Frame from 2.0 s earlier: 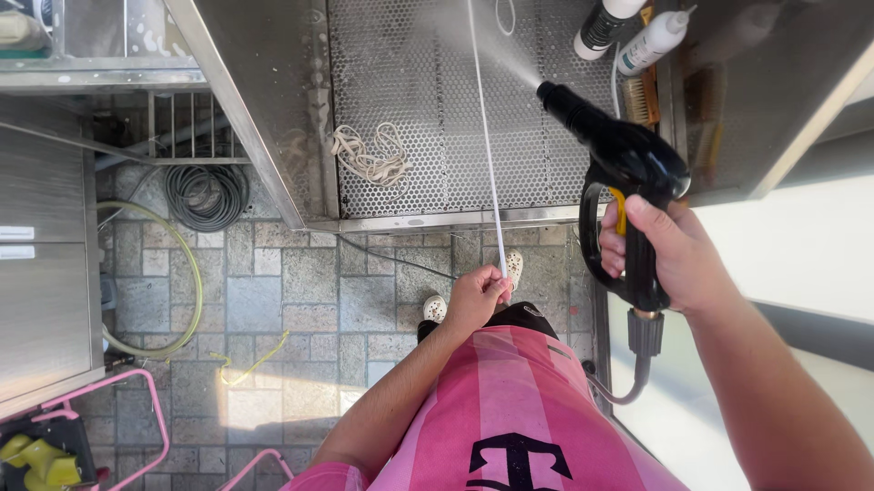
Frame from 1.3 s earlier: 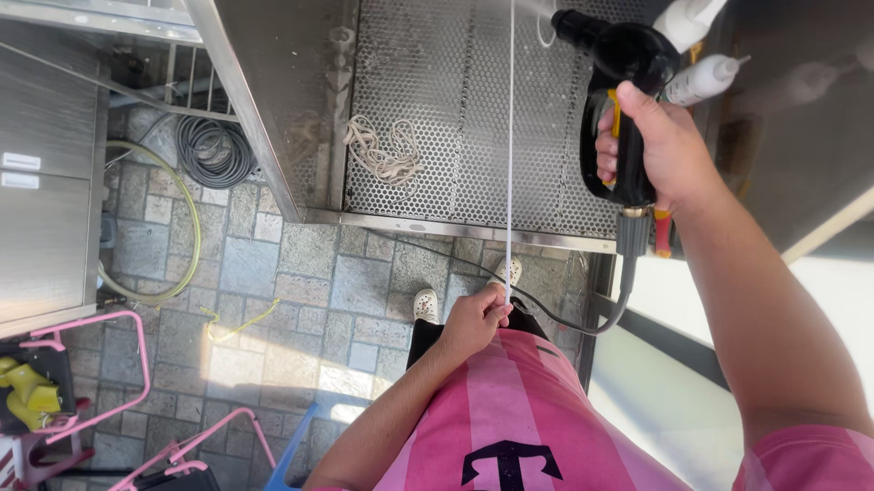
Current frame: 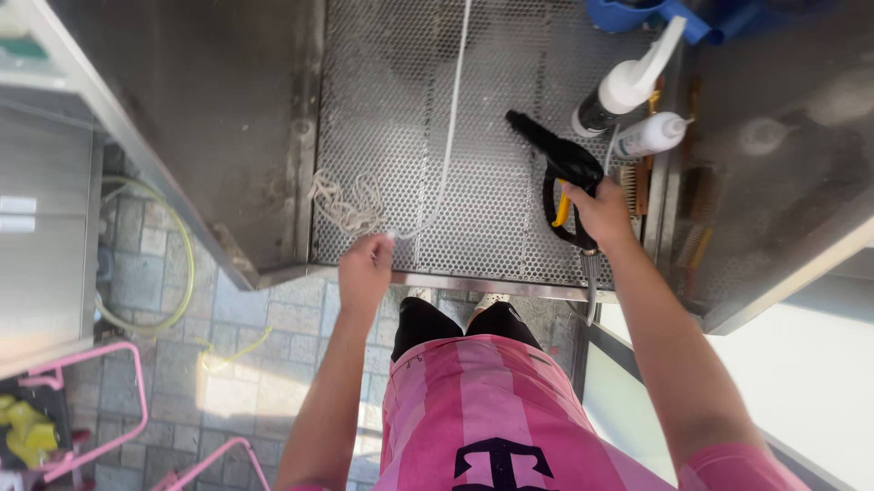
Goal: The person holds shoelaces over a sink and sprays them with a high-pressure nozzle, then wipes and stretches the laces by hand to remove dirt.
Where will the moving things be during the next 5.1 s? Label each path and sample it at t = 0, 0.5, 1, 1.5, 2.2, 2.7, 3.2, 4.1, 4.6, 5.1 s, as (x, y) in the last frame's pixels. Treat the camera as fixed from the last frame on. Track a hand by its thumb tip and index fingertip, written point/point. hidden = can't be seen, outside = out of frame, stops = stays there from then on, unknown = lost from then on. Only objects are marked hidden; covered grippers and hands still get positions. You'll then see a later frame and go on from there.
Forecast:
black pressure spray gun: (571, 166) (605, 162) stops
white shoelace: (453, 123) (479, 62) (479, 62) (479, 62) (479, 62) (469, 89) (511, 34) (643, 196) (528, 170) (482, 200)
white shoelace: (504, 125) (504, 125) outside outside (549, 164) (558, 232) (544, 185) (719, 343) hidden hidden
left hand: (389, 242)/(388, 239) (413, 32)/(405, 4) (428, 1)/outside outside (541, 129)/(548, 125) (492, 24)/(485, 19) (536, 195)/(536, 186) (567, 270)/(605, 229) (527, 195)/(529, 194) (395, 212)/(364, 181)
right hand: (567, 188)/(575, 179) (601, 229)/(645, 200) (580, 276)/(610, 258) (566, 267)/(587, 252) (532, 186)/(525, 174) (562, 235)/(564, 229) (561, 185)/(535, 172) (790, 236)/(776, 230) (541, 166)/(516, 167) (486, 225)/(500, 197)

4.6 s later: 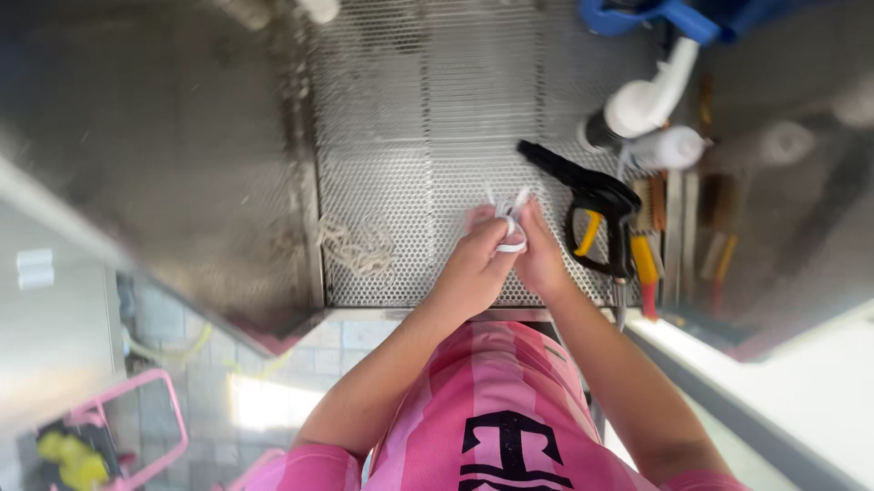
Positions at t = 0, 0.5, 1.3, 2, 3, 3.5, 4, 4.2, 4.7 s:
white shoelace: (509, 229) (471, 238) (395, 251) (308, 267) stops
beige shoelace: (355, 247) (355, 247) (316, 286) (394, 228) (407, 154) (465, 165) (526, 75) (520, 38) (428, 33)
left hand: (512, 243)/(514, 239) (379, 253)/(344, 224) (318, 294)/(302, 281) (380, 223)/(370, 219) (360, 193)/(356, 191) (356, 208)/(366, 214) (353, 214)/(360, 225) (377, 237)/(376, 244) (372, 230)/(369, 235)
right hand: (525, 206)/(499, 205) (474, 256)/(487, 224) (345, 317)/(336, 279) (531, 301)/(552, 264) (473, 128)/(467, 114) (513, 86)/(532, 24) outside outside outside

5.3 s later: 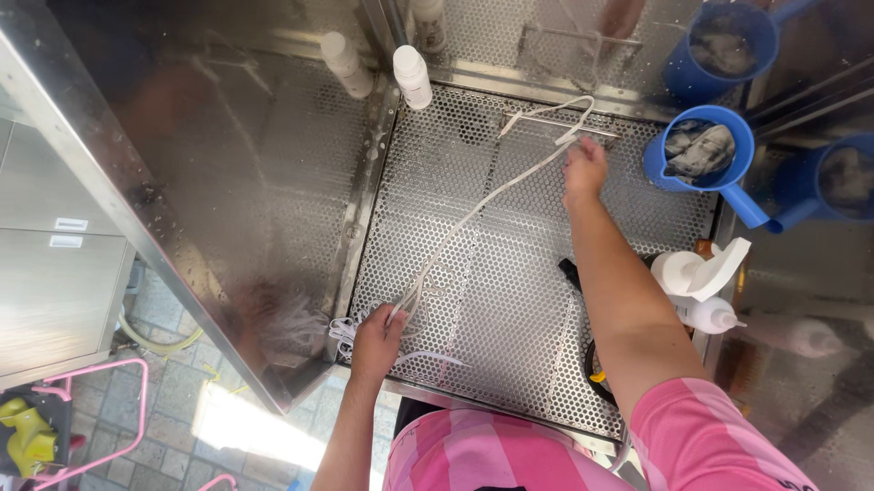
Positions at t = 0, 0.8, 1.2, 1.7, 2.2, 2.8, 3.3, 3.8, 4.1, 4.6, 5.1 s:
beige shoelace: (489, 198) (482, 202) (487, 215) (485, 223) (467, 206) (547, 138) (552, 183) (529, 341) (525, 355) (509, 363) (514, 359)
left hand: (402, 313)/(399, 317) (397, 309)/(394, 307) (396, 304)/(391, 302) (391, 315)/(389, 310) (344, 321)/(346, 307) (460, 329)/(464, 313) (453, 399)/(465, 402) outside/(491, 490) outside outside outside
right hand: (572, 147)/(581, 138) (562, 146)/(562, 139) (569, 159)/(564, 161) (576, 137)/(592, 121) (575, 146)/(566, 152) (600, 344)/(592, 356) (581, 487)/(571, 471) (522, 475)/(514, 477) (500, 484)/(494, 470) (484, 487)/(481, 483) outside/(478, 485)

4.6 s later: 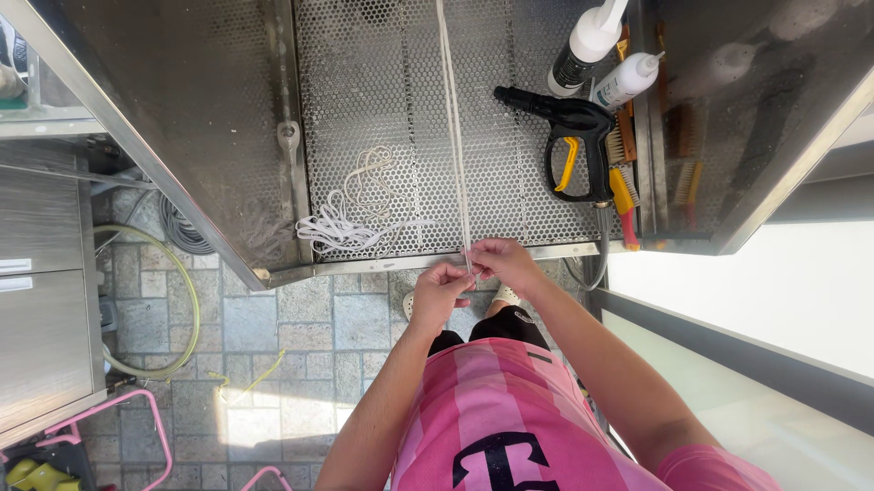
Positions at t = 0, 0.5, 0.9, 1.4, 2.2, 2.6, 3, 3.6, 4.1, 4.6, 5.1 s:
black pressure spray gun: (579, 120) (579, 120) (576, 123) (596, 217) (608, 439) (599, 445) (597, 445) (584, 435) (589, 396) (579, 326) (539, 229)
beige shoelace: (455, 125) (459, 124) (458, 143) (461, 175) (467, 210) (468, 215) (468, 218) (462, 218) (456, 204) (457, 212) (504, 224)
left hand: (470, 277)/(467, 277) (467, 276)/(465, 273) (474, 295)/(475, 296) (477, 310)/(479, 313) (486, 307)/(487, 306) (490, 310)/(490, 312) (490, 315)/(491, 317) (486, 320)/(487, 316) (479, 315)/(481, 311) (479, 319)/(483, 314) (526, 328)/(527, 329)
right hand: (472, 252)/(470, 256) (472, 259)/(467, 258) (574, 166)/(613, 137) (604, 261)/(590, 261) outside outside outside outside outside (546, 438)/(553, 430) (528, 315)/(534, 309)

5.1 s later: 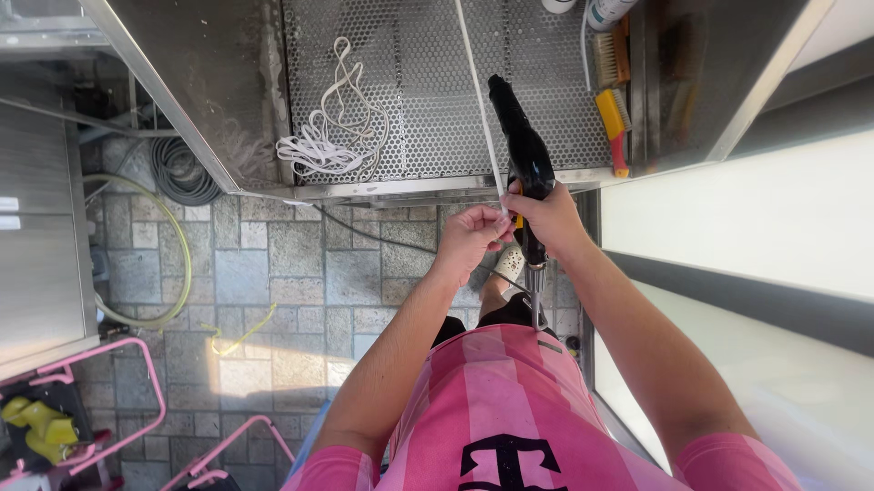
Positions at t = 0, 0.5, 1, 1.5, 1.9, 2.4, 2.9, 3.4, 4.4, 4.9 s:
black pressure spray gun: (530, 164) (539, 173) (590, 227) (569, 284) (567, 277) (561, 272) (565, 249) (573, 226) (535, 98) (527, 89)
beige shoelace: (482, 106) (493, 104) (453, 98) (454, 98) (451, 95) (446, 94) (446, 93) (446, 94) (488, 48) outside
left hand: (505, 220)/(507, 223) (505, 169)/(515, 173) (476, 186)/(484, 190) (477, 194)/(483, 203) (473, 194)/(482, 200) (469, 194)/(479, 199) (469, 192)/(478, 199) (470, 194)/(478, 203) (517, 150)/(523, 160) (489, 73)/(497, 80)
right hand: (506, 199)/(513, 196) (522, 212)/(528, 203) (565, 252)/(570, 261) (546, 308)/(553, 322) (542, 306)/(550, 318) (535, 301)/(545, 310) (536, 276)/(546, 286) (541, 256)/(552, 266) (515, 134)/(521, 131) (510, 122)/(519, 118)

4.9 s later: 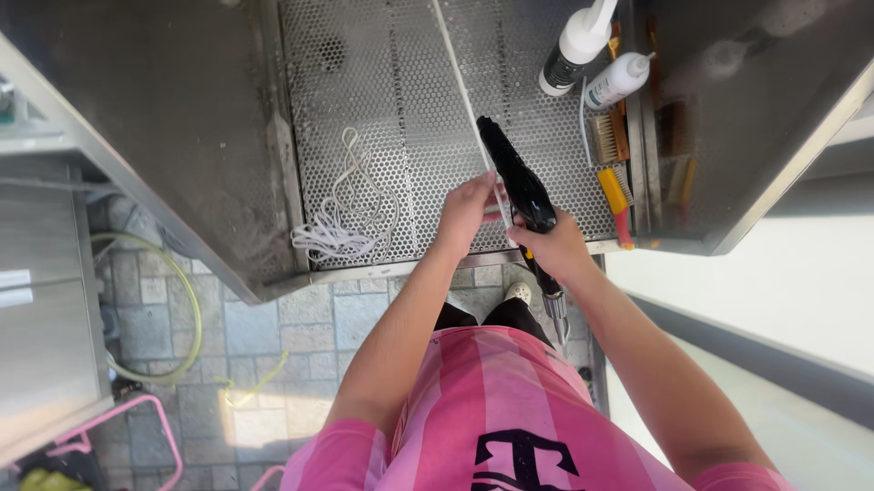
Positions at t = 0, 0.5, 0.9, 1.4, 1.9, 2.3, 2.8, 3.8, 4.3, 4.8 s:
black pressure spray gun: (529, 199) (533, 208) (531, 235) (522, 190) (524, 130) (515, 68) outside outside (527, 94) (535, 115)
beige shoelace: (466, 98) (435, 38) (432, 35) (426, 31) (423, 27) (423, 28) (425, 25) (423, 31) (410, 32) (408, 31)
left hand: (489, 178)/(497, 179) (463, 149)/(470, 151) (460, 153)/(465, 157) (452, 152)/(452, 159) (451, 153)/(449, 155) (449, 155)/(450, 155) (450, 156)/(449, 160) (442, 154)/(444, 154) (424, 99)/(405, 88) (410, 104)/(408, 105)
right hand: (513, 233)/(522, 225) (507, 232)/(520, 237) (505, 258)/(512, 269) (498, 214)/(512, 235) (497, 155)/(518, 185) (490, 96)/(508, 121) (483, 28)/(494, 40) (482, 24)/(488, 28) (504, 121)/(510, 126) (512, 140)/(520, 144)

